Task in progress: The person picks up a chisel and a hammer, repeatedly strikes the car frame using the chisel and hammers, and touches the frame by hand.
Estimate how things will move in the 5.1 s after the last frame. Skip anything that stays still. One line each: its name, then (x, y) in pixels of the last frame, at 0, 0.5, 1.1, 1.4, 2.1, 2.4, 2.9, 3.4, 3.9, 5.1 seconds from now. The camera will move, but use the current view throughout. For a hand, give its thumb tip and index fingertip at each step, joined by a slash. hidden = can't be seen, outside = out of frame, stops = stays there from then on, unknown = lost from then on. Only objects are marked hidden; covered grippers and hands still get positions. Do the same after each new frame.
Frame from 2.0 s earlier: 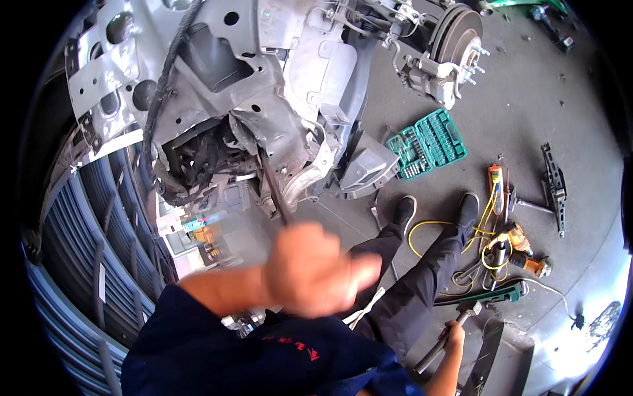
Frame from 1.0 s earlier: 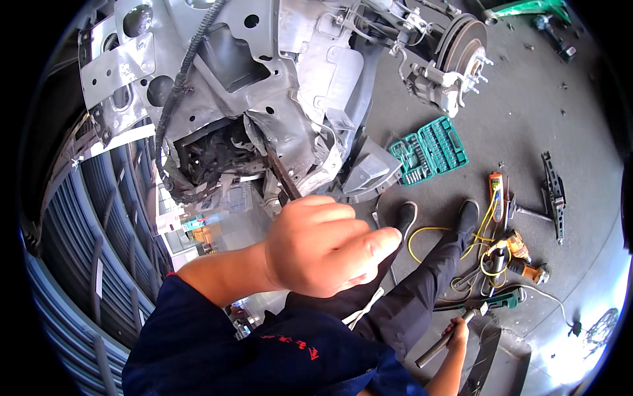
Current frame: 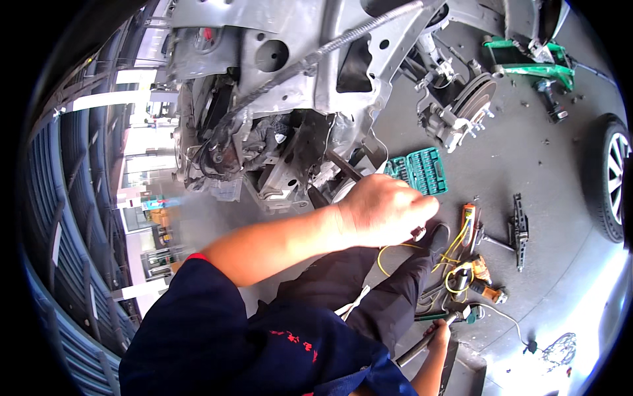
steel chisel: (349, 170) (367, 169) (364, 159) (359, 158) (358, 159) (347, 161) (339, 161) (351, 161) (348, 158) (353, 154)
short sledgehammer: (434, 335) (432, 346) (390, 298) (438, 350) (381, 291) (434, 365) (432, 374) outside (378, 304) (381, 307)
left hand: (418, 224)/(422, 216) (423, 221)/(424, 210) (418, 210)/(423, 200) (413, 213)/(417, 201) (410, 216)/(416, 206) (392, 215)/(400, 206) (385, 212)/(391, 206) (394, 212)/(401, 204) (390, 202)/(400, 198) (405, 202)/(407, 195)
right hand: (437, 321)/(437, 325) (438, 341)/(442, 331) (395, 286)/(403, 282) (449, 333)/(448, 335) (388, 289)/(390, 288) (443, 353)/(441, 350) (453, 372)/(441, 368) outside (371, 300)/(374, 298) (381, 311)/(381, 316)

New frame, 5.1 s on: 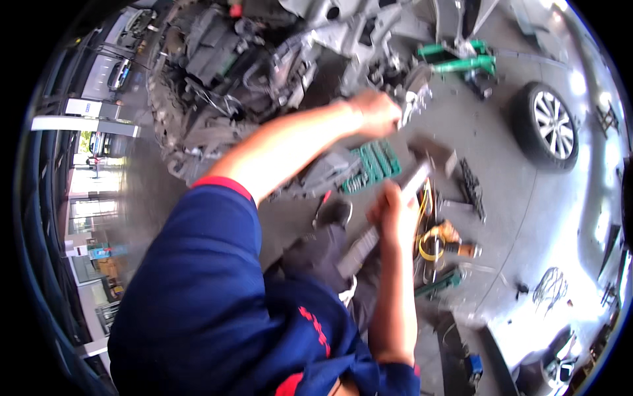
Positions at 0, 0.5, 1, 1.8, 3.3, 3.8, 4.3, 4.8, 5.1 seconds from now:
steel chisel: (346, 97) (354, 104) (362, 87) (369, 106) (346, 95) (348, 90) (347, 86) stops
short sledgehammer: (401, 201) (436, 334) (397, 334) (417, 289) (443, 206) (463, 191) (420, 182) (465, 180) (457, 168)
left hand: (389, 125)/(388, 121) (406, 138)/(405, 137) (409, 102)/(415, 103) (403, 165)/(424, 146) (395, 119)/(404, 109) (400, 111)/(409, 96) (395, 106)/(411, 92) (395, 103)/(408, 86) (390, 101)/(400, 82)
right hand: (402, 203)/(403, 211) (435, 322)/(434, 325) (397, 326)/(395, 327) (416, 282)/(415, 284) (434, 192)/(437, 189) (458, 177)/(461, 172) (406, 177)/(409, 173) (454, 164)/(453, 165) (444, 159)/(445, 159)

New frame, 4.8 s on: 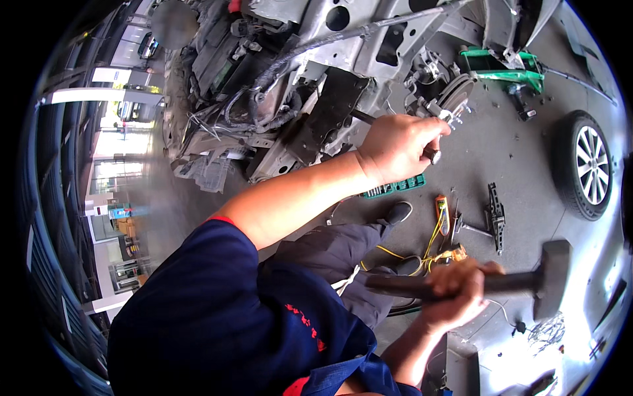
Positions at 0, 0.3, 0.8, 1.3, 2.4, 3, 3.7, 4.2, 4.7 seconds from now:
steel chisel: (366, 118) (363, 111) (365, 120) (368, 135) (374, 140) (363, 140) (350, 133) (351, 132) (358, 131)
short sledgehammer: (473, 284) (471, 265) (445, 283) (465, 299) (451, 258) (411, 274) (410, 312) (403, 317) (387, 266)
left hand: (425, 149)/(445, 132) (419, 143)/(437, 123) (430, 151)/(437, 144) (421, 215)/(445, 206) (398, 182)/(419, 177) (389, 180)/(412, 178) (380, 176)/(405, 177) (383, 174)/(405, 174) (394, 169)/(415, 167)
right hand: (469, 261)/(468, 258) (459, 250)/(462, 246) (444, 275)/(446, 276) (464, 288)/(465, 287) (443, 254)/(443, 252) (396, 274)/(399, 273) (405, 298)/(414, 292) (394, 295)/(407, 287) (372, 255)/(381, 255)

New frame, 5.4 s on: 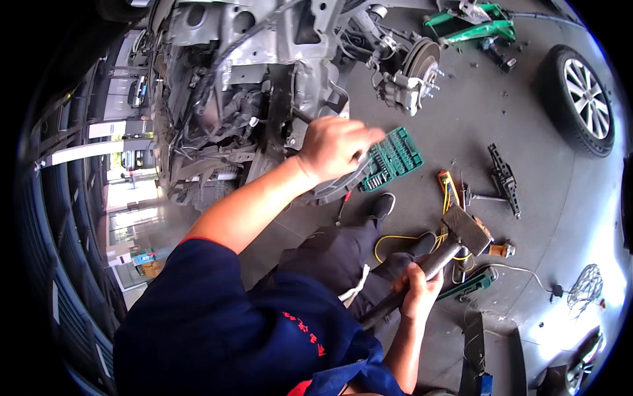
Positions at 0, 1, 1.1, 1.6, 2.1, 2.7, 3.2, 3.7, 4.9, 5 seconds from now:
steel chisel: (304, 117) (314, 109) (315, 108) (306, 121) (305, 116) (361, 141) (306, 115) (371, 139) (366, 144) (364, 146)
short sledgehammer: (425, 272) (436, 240) (435, 235) (441, 246) (379, 239) (351, 231) (377, 256) (372, 262) (356, 239) (383, 278)
left hand: (358, 144)/(377, 136) (361, 155)/(361, 156) (361, 154)/(362, 153) (361, 168)/(368, 162) (358, 150)/(366, 147) (355, 133)/(362, 131) (361, 138)/(380, 130) (365, 134)/(384, 126) (364, 137)/(385, 120) (359, 136)/(380, 119)
right hand: (414, 264)/(420, 263) (428, 235)/(430, 236) (425, 233)/(429, 233) (430, 243)/(433, 244) (356, 239)/(365, 237) (339, 222)/(342, 226) (360, 241)/(364, 244) (369, 241)/(364, 250) (359, 230)/(357, 234) (379, 254)/(377, 261)

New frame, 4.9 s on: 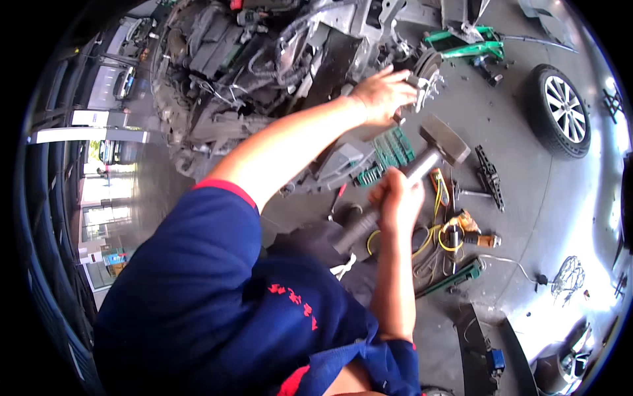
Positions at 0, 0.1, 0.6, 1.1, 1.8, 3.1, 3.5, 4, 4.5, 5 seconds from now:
steel chisel: (398, 118) (396, 119) (394, 116) (397, 117) (392, 114) (376, 85) (398, 67) (394, 68) (362, 77) (378, 85)
short sledgehammer: (402, 187) (432, 216) (432, 228) (433, 233) (419, 207) (444, 286) (426, 303) (443, 259) (448, 307) (428, 314)
left hand: (397, 111)/(415, 99) (393, 111)/(412, 98) (392, 110)/(414, 94) (395, 109)/(415, 92) (390, 107)/(411, 89) (406, 128)/(426, 121) (411, 102)/(423, 98) (411, 111)/(423, 109) (430, 99)/(432, 97) (439, 107)/(436, 106)
right hand: (405, 177)/(401, 184) (429, 193)/(424, 202) (429, 204)/(425, 212) (431, 204)/(426, 212) (408, 187)/(410, 194) (439, 279)/(441, 281) (420, 295)/(421, 297) (440, 248)/(441, 249) (441, 300)/(441, 303) (414, 322)/(414, 326)

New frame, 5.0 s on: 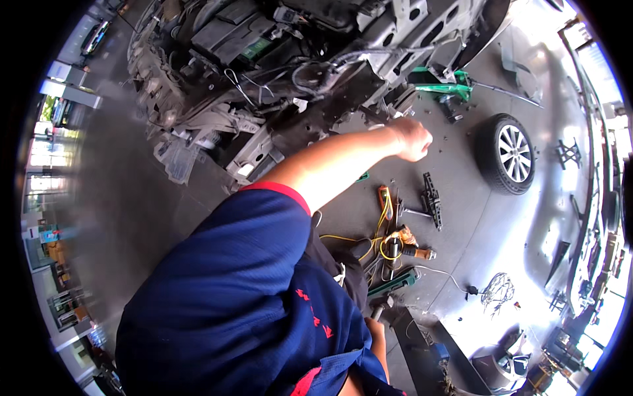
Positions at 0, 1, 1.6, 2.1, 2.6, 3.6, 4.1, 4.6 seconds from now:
short sledgehammer: (378, 312) hidden (397, 285) (380, 149) (358, 148) (380, 132) (379, 150) (385, 132)
left hand: (422, 150)/(419, 147) (299, 236)/(299, 229) (249, 251)/(252, 253) (251, 217)/(253, 219) (249, 215)/(251, 217) (250, 215)/(249, 218) (243, 224)/(243, 226) (249, 210)/(250, 213)
right hand: (365, 318)/(365, 322) (357, 324)/(356, 328) (388, 286)/(392, 287) (370, 164)/(387, 160) (350, 157)/(369, 157) (367, 139)/(381, 143) (370, 156)/(383, 146) (379, 146)/(389, 141)

